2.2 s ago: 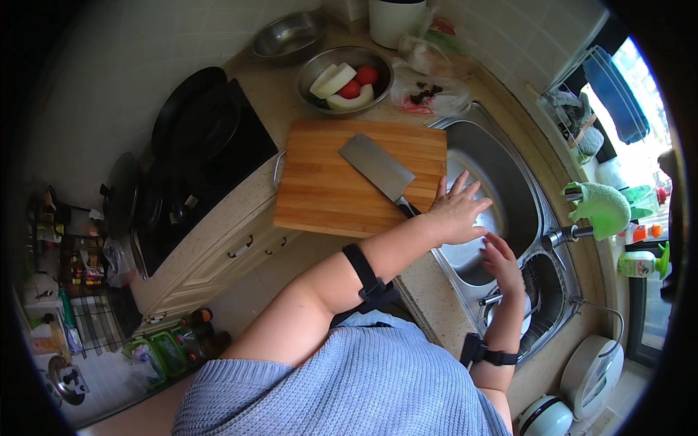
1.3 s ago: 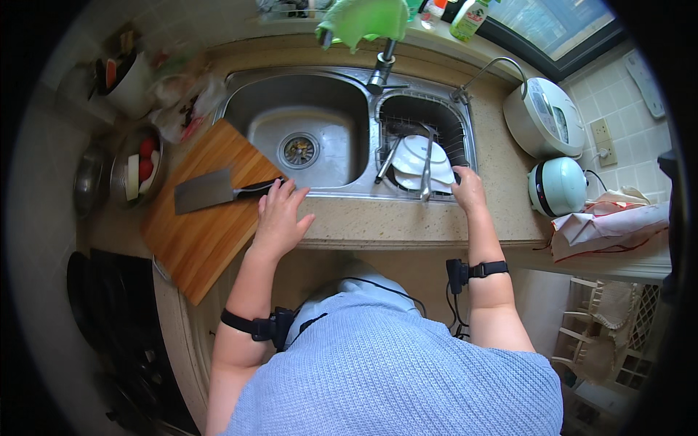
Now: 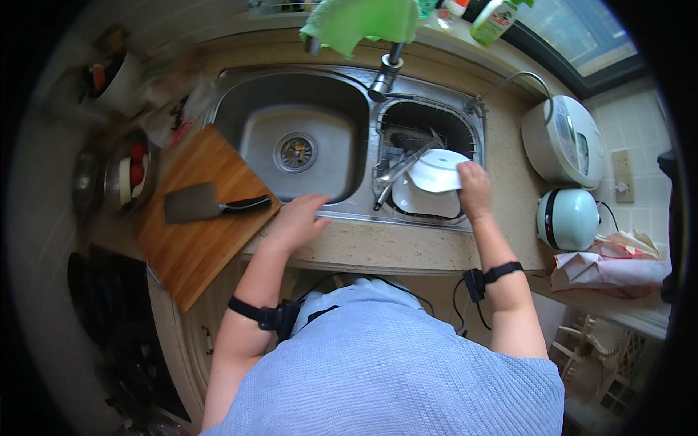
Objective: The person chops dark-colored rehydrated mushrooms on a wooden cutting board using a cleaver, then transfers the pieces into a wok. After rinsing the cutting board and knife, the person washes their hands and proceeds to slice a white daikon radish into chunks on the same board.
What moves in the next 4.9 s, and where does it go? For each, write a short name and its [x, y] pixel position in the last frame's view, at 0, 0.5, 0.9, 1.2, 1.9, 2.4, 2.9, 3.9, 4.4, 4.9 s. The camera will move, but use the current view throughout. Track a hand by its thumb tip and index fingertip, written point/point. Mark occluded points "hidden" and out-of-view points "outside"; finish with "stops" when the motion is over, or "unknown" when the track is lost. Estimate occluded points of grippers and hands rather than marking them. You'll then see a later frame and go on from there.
white square dish: [438, 170] [485, 152] [282, 187] [214, 260] [160, 258] [142, 231] [140, 214] [121, 216] stops
cleaver with black handle: [194, 203] [194, 203] [194, 203] [194, 203] [194, 203] [194, 203] [194, 203] [206, 205] [243, 186] [215, 193]
curved white vegetable slice: [124, 180] [124, 180] [124, 180] [124, 180] [124, 180] [124, 180] [117, 161] [170, 218] [188, 232] [166, 224]
steel colander of vegetables: [130, 173] [130, 173] [130, 173] [130, 173] [130, 173] [132, 148] stops
metal tongs: [406, 163] [388, 174] hidden hidden hidden hidden hidden hidden hidden [365, 173]
left hand: [328, 220]/[327, 200] [363, 200]/[360, 183] [257, 227]/[259, 213] [214, 298]/[211, 284] [161, 290]/[163, 284] [144, 259]/[145, 255] [142, 238]/[145, 237] [175, 233]/[171, 221] [177, 246]/[185, 238] [206, 228]/[193, 208]
right hand: [464, 176]/[460, 167] [512, 180]/[510, 172] [326, 185]/[319, 178] [228, 250]/[223, 241] [163, 173]/[171, 182] [161, 146]/[164, 154] [129, 149]/[147, 134] [194, 211]/[198, 189] [289, 192]/[268, 166] [252, 211]/[241, 199]

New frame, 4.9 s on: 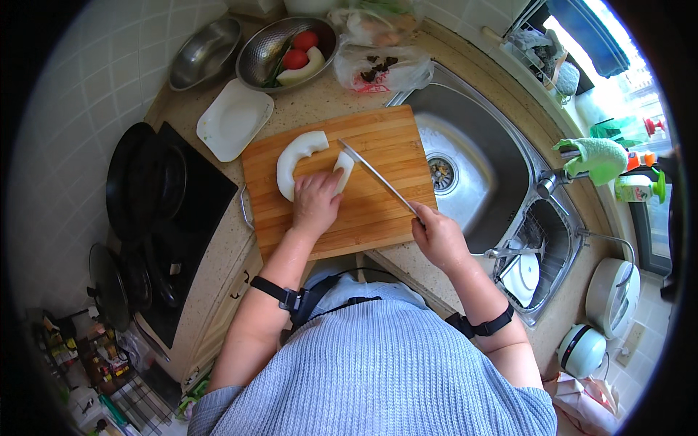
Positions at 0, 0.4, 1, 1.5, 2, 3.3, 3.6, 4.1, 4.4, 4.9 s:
cleaver with black handle: [376, 174] [352, 186] [346, 185] [345, 185] [342, 186] [339, 168] [353, 168] [367, 198] [372, 209] [345, 193]
curved white vegetable slice: [297, 166] [293, 155] [290, 154] stops
small white vegetable chunk: hidden hidden hidden hidden hidden hidden [354, 153] [351, 167] [374, 164] [376, 166]
left hand: [339, 197]/[341, 171] [328, 188]/[333, 170] [328, 189]/[327, 175] [325, 188]/[328, 173] [323, 189]/[325, 172] [327, 184]/[328, 166] [320, 182]/[319, 168] [350, 183]/[353, 154] [361, 161]/[368, 138] [320, 190]/[322, 176]
right hand: [416, 223]/[411, 204] [396, 232]/[393, 212] [389, 242]/[388, 225] [386, 242]/[384, 225] [383, 244]/[381, 226] [375, 214]/[372, 204] [383, 222]/[384, 209] [402, 237]/[393, 213] [417, 253]/[408, 233] [382, 245]/[379, 224]

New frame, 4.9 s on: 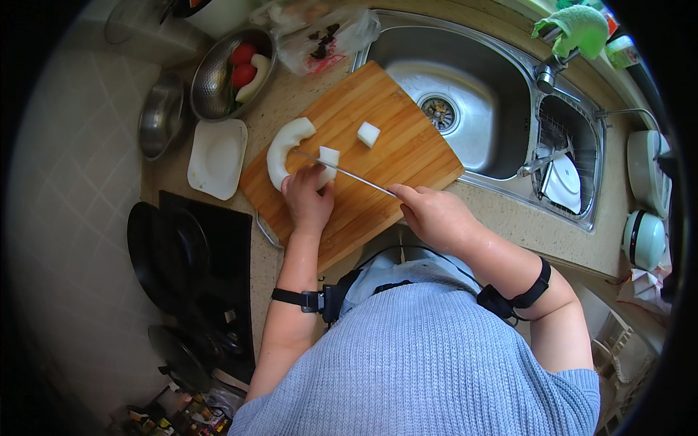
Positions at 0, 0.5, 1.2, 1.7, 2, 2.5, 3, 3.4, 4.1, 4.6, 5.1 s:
cleaver with black handle: [351, 174] [342, 172] [348, 169] [344, 164] [344, 146] [343, 173] [330, 161] [349, 163] [332, 155] [365, 166] [354, 162]
curved white vegetable slice: [279, 160] [280, 158] [287, 148] [287, 148] [287, 153] [282, 164] [280, 164] [281, 164] [283, 164] [277, 197] [321, 180]
left hand: [328, 182]/[323, 168] [330, 181]/[323, 170] [336, 172]/[332, 162] [342, 170]/[335, 160] [331, 180]/[317, 162] [335, 182]/[329, 165] [339, 178]/[330, 163] [337, 179]/[332, 169] [321, 184]/[314, 172] [349, 160]/[337, 143] [322, 184]/[316, 178]
right hand: [409, 210]/[398, 191] [402, 207]/[396, 198] [411, 202]/[402, 185] [401, 202]/[397, 193] [394, 183]/[393, 174] [406, 207]/[404, 196] [385, 189]/[380, 181] [400, 198]/[392, 179] [383, 184]/[381, 177] [400, 187]/[378, 169] [410, 205]/[394, 178]

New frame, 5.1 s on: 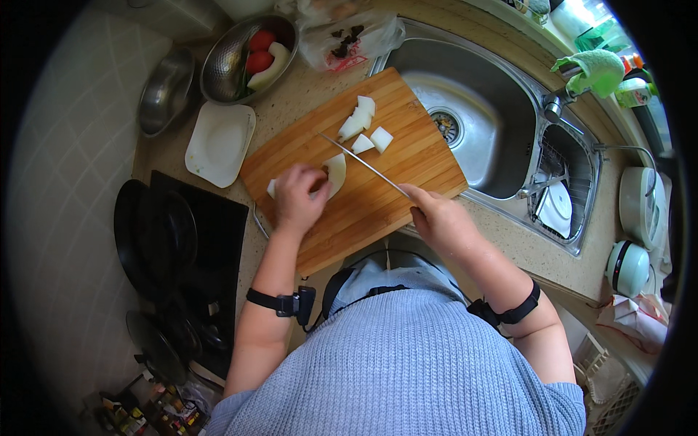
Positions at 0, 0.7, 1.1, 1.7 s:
cleaver with black handle: [364, 165] [329, 172] [343, 152] [331, 169]
curved white vegetable slice: [327, 179] [293, 191] [283, 187] [282, 187]
left hand: [327, 183]/[321, 177] [339, 191]/[334, 180] [330, 169]/[325, 165] [330, 175]/[325, 171]
right hand: [415, 214]/[402, 185] [390, 202]/[380, 189] [391, 186]/[377, 168] [377, 203]/[369, 186]

